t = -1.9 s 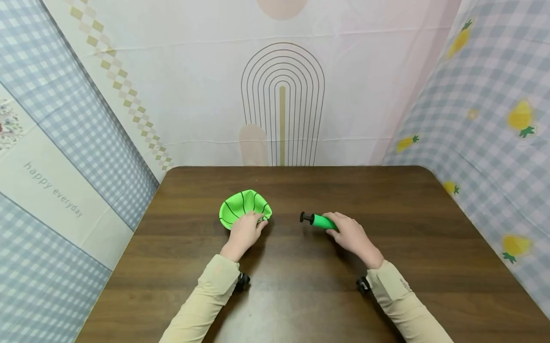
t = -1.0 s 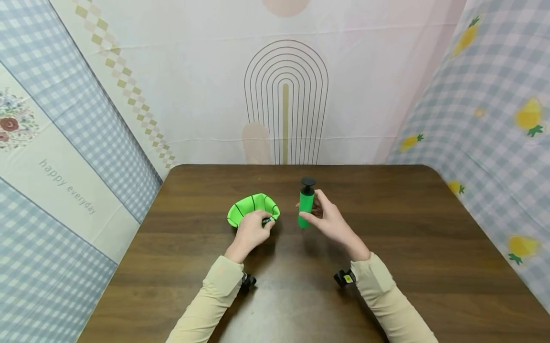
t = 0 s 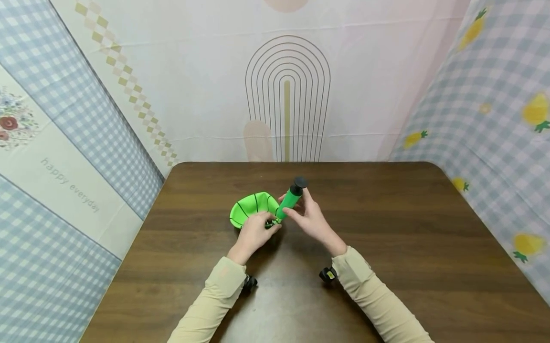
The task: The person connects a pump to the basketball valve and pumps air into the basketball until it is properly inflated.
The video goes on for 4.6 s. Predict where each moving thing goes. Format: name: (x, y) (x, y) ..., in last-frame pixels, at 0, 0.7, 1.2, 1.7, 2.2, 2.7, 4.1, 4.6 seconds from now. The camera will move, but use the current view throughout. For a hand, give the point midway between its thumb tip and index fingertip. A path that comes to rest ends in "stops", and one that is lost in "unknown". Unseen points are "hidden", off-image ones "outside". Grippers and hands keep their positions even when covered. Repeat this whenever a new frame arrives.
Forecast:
green and black hand pump: (288, 203) (283, 207) (277, 209) (281, 208) (280, 210) (278, 209) (288, 220) (300, 223)
left hand: (281, 223) (274, 222) (273, 223) (275, 224) (273, 225) (273, 225) (293, 223) (309, 222)
right hand: (287, 199) (281, 207) (277, 206) (280, 207) (279, 209) (276, 207) (289, 218) (317, 212)

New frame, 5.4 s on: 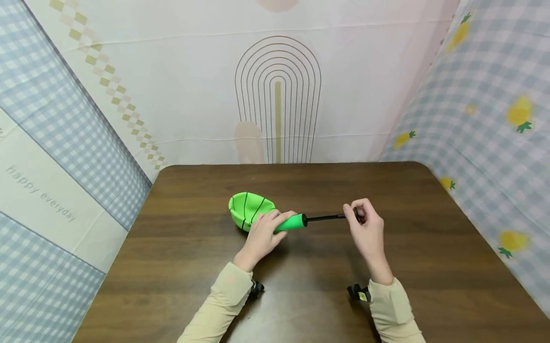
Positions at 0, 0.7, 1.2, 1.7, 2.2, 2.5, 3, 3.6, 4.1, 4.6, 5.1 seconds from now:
green and black hand pump: (287, 224) (294, 232) stops
left hand: (294, 222) (308, 235) (305, 236) (309, 238) (307, 233) stops
right hand: (348, 210) (339, 217) (311, 223) (314, 226) (350, 214) (334, 219) (307, 226) (326, 223) (346, 219) (326, 225) (309, 226)

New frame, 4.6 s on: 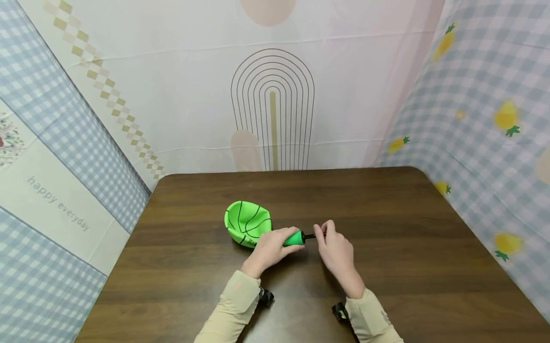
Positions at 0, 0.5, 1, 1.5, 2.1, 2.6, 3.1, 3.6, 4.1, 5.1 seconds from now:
right hand: (321, 229) (304, 231) (317, 228) (344, 221) (310, 226) (309, 229) (343, 218) (328, 226) (309, 233) (344, 230)

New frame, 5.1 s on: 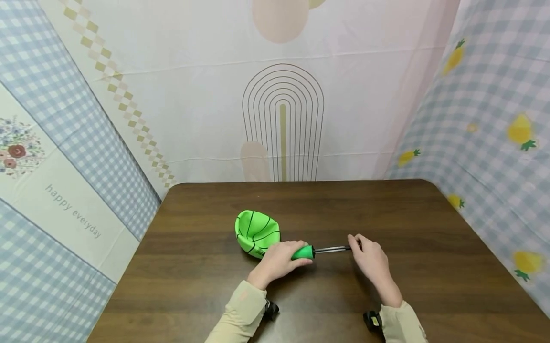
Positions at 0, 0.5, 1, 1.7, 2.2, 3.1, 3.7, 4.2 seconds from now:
green and black hand pump: (297, 252) (297, 248) (296, 250) (294, 253) (296, 250) (289, 245) stops
left hand: (312, 253) (312, 249) (311, 250) (307, 252) (309, 250) (302, 245) stops
right hand: (353, 242) (318, 241) (316, 245) (348, 240) (314, 243) (344, 230) (319, 234) (304, 235)

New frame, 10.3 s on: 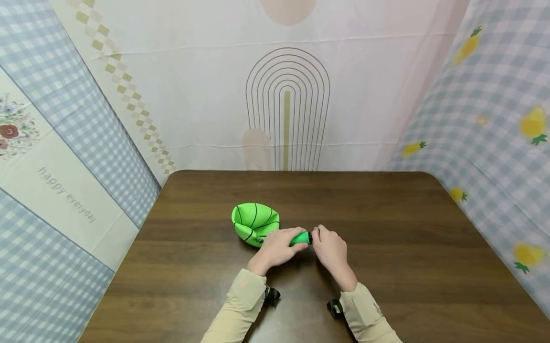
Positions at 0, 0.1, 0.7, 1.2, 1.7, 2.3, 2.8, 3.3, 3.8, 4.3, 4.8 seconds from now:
right hand: (316, 234) (316, 235) (353, 231) (344, 233) (318, 234) (320, 241) (354, 235) (352, 235) (327, 235) (318, 238) (323, 236)

